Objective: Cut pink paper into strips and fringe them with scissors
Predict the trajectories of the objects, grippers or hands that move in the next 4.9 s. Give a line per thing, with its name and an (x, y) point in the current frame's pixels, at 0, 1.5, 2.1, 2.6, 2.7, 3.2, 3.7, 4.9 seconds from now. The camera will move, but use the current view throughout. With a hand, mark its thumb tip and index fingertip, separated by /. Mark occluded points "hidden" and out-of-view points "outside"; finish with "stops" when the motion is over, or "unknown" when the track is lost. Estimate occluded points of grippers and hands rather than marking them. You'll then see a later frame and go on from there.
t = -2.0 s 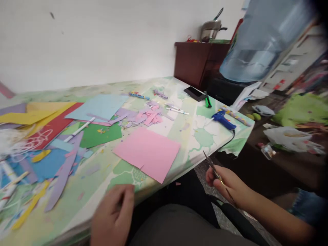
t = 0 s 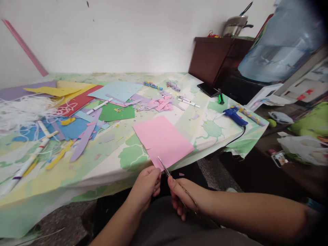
gold-handled scissors: (173, 180) (173, 183) (178, 178) (180, 181) (180, 181) (179, 180) (179, 126) (208, 105)
large pink paper sheet: (163, 141) (164, 141) (177, 148) (179, 148) (179, 148) (179, 147) hidden (184, 119)
left hand: (162, 172)/(158, 178) (159, 160)/(159, 172) (171, 167)/(171, 181) (172, 168)/(172, 180) stops
right hand: (168, 175)/(171, 197) (164, 183)/(170, 201) (173, 171)/(170, 193) (174, 176)/(169, 193) (174, 177)/(169, 192) (172, 178)/(168, 192) (178, 131)/(186, 135) (195, 111)/(198, 112)

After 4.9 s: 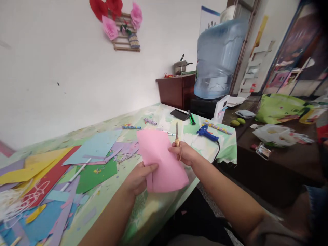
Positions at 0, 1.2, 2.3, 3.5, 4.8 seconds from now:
gold-handled scissors: (177, 141) (134, 156) (131, 172) (133, 172) (134, 171)
large pink paper sheet: (162, 162) (167, 149) stops
small pink paper strip: (150, 182) (119, 183) (119, 175) stops
left hand: (158, 165)/(162, 162) (119, 168)/(119, 169) (121, 171)/(125, 171) (122, 173)/(126, 173) (121, 171)/(124, 172)
right hand: (169, 150)/(172, 149) (128, 162)/(134, 163) (130, 183)/(138, 173) (131, 183)/(140, 175) (132, 181)/(141, 174)

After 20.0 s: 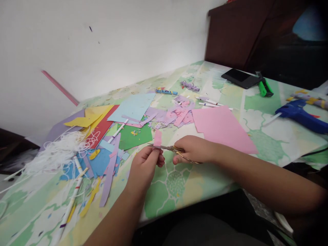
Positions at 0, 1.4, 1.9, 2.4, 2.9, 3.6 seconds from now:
gold-handled scissors: (172, 149) (172, 147) (172, 147) (173, 147) (177, 138) (172, 125)
small pink paper strip: (157, 139) (158, 146) (157, 146) (159, 148) (159, 139) hidden
left hand: (159, 150)/(162, 154) (160, 148)/(163, 153) (160, 148)/(163, 152) (161, 148)/(164, 153) (156, 145)/(159, 146) (164, 155)/(165, 158)
right hand: (172, 162)/(182, 158) (172, 161)/(179, 155) (172, 161)/(180, 155) (172, 163)/(182, 155) (174, 151)/(183, 145) (177, 128)/(179, 128)

